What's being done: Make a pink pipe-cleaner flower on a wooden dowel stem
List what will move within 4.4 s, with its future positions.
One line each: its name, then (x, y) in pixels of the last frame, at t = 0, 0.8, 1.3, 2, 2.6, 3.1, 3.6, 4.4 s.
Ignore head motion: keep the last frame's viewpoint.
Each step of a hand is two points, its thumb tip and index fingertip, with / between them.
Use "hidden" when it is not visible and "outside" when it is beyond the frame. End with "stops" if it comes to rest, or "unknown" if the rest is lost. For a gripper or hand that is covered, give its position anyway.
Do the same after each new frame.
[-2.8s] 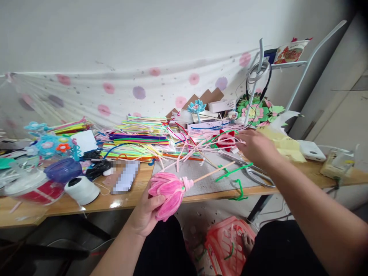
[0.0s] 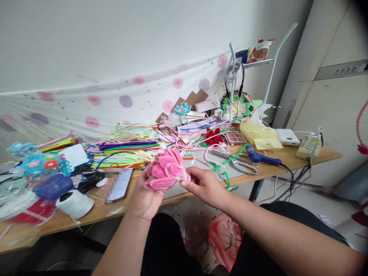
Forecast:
pink pipe-cleaner flower on wooden dowel: (168, 171) (172, 172) (173, 170) (192, 168) (180, 169) (171, 169) (178, 171) (178, 175)
left hand: (160, 168)/(159, 164) (169, 175)/(165, 163) (175, 173)/(169, 160) (193, 183)/(198, 158) (178, 236)/(141, 179) (183, 180)/(185, 184) (192, 185)/(188, 185) (187, 189)/(189, 193)
right hand: (182, 184)/(182, 178) (185, 185)/(194, 193) (182, 190)/(183, 175) (182, 179)/(180, 164) unknown

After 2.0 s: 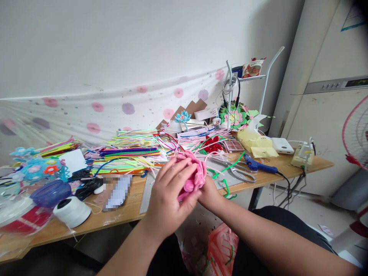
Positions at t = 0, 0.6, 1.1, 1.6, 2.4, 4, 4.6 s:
pink pipe-cleaner flower on wooden dowel: (193, 175) (181, 175) (173, 175) (179, 177) (179, 181) (193, 188) (190, 191)
left hand: (194, 189)/(199, 164) (183, 238)/(148, 184) (183, 186)/(185, 190) (193, 191)/(188, 192) (188, 195)/(190, 199) unknown

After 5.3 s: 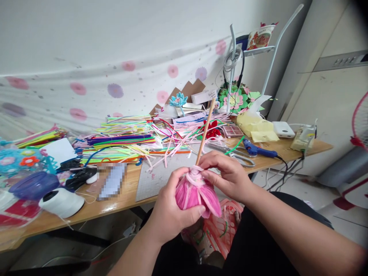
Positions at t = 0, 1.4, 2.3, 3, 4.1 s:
pink pipe-cleaner flower on wooden dowel: (194, 190) (193, 192) (188, 191) (190, 191) (181, 177)
left hand: (202, 207)/(191, 171) (199, 207)/(181, 173) (193, 200)/(184, 174) (199, 205)/(188, 176) (184, 187)/(178, 173)
right hand: (202, 173)/(200, 173) (199, 183)/(201, 176) (201, 185)/(200, 178) (200, 185)/(205, 186) (198, 194)/(200, 199)

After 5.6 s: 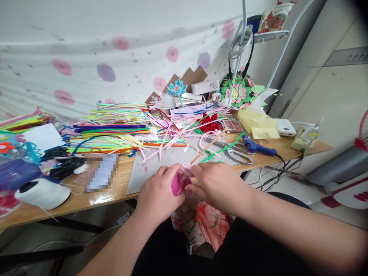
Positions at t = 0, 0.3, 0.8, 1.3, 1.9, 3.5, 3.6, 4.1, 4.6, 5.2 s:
pink pipe-cleaner flower on wooden dowel: (182, 179) (176, 181) (168, 200) (153, 196) (169, 181) (185, 211) (185, 209) (173, 196) (157, 182) (165, 175)
left hand: (179, 188)/(181, 168) (175, 191)/(174, 167) (163, 205)/(174, 190) unknown
right hand: (190, 184)/(194, 178) (186, 178)/(186, 177) (173, 178)/(177, 181) (175, 197)/(175, 202) (184, 189)/(177, 195) (183, 196)/(187, 192) (182, 197)/(186, 193) (178, 187)/(180, 188) unknown

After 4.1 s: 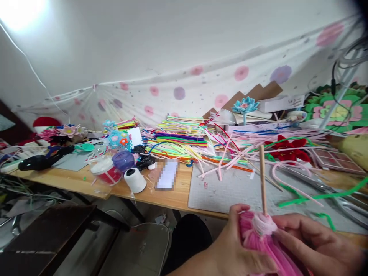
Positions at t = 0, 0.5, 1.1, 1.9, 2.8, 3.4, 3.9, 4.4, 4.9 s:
pink pipe-cleaner flower on wooden dowel: (265, 238) (239, 208) (254, 205) (312, 249) outside outside outside outside outside
left hand: outside/(255, 212) (253, 218)/(242, 191) (245, 189)/(255, 193) (313, 242)/(310, 216) (316, 239)/(322, 256) (315, 238)/(332, 248) (304, 246)/(322, 246) (307, 249)/(322, 248) (302, 243)/(320, 258)

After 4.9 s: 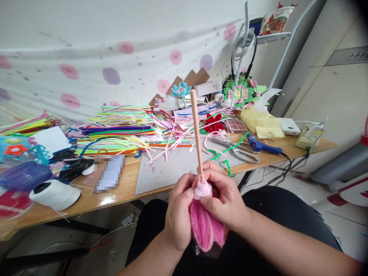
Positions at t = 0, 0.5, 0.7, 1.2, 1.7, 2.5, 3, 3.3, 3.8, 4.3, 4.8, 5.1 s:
pink pipe-cleaner flower on wooden dowel: (205, 211) (199, 208) (197, 203) (196, 189) (194, 199) (217, 214) (220, 215) (205, 208) (208, 213) (209, 212) (201, 194) (193, 185)
left hand: (194, 186)/(202, 191) (193, 184)/(198, 184) (187, 184)/(194, 181) (191, 187)/(183, 167) (187, 196)/(191, 185) (211, 186)/(216, 157) (217, 196)/(216, 183) (208, 195)/(202, 186) (201, 200)/(200, 185) (199, 191)/(197, 185) (193, 191)/(190, 173) (185, 180)/(183, 168)
right hand: (200, 196)/(198, 192) (198, 195)/(198, 188) (196, 194)/(202, 183) (202, 190)/(197, 174) (198, 200)/(189, 182) (230, 214)/(208, 194) (219, 202)/(204, 164) (213, 192)/(213, 193) (209, 191)/(214, 196) (214, 196)/(208, 186) (203, 187)/(202, 182) (207, 186)/(198, 179)

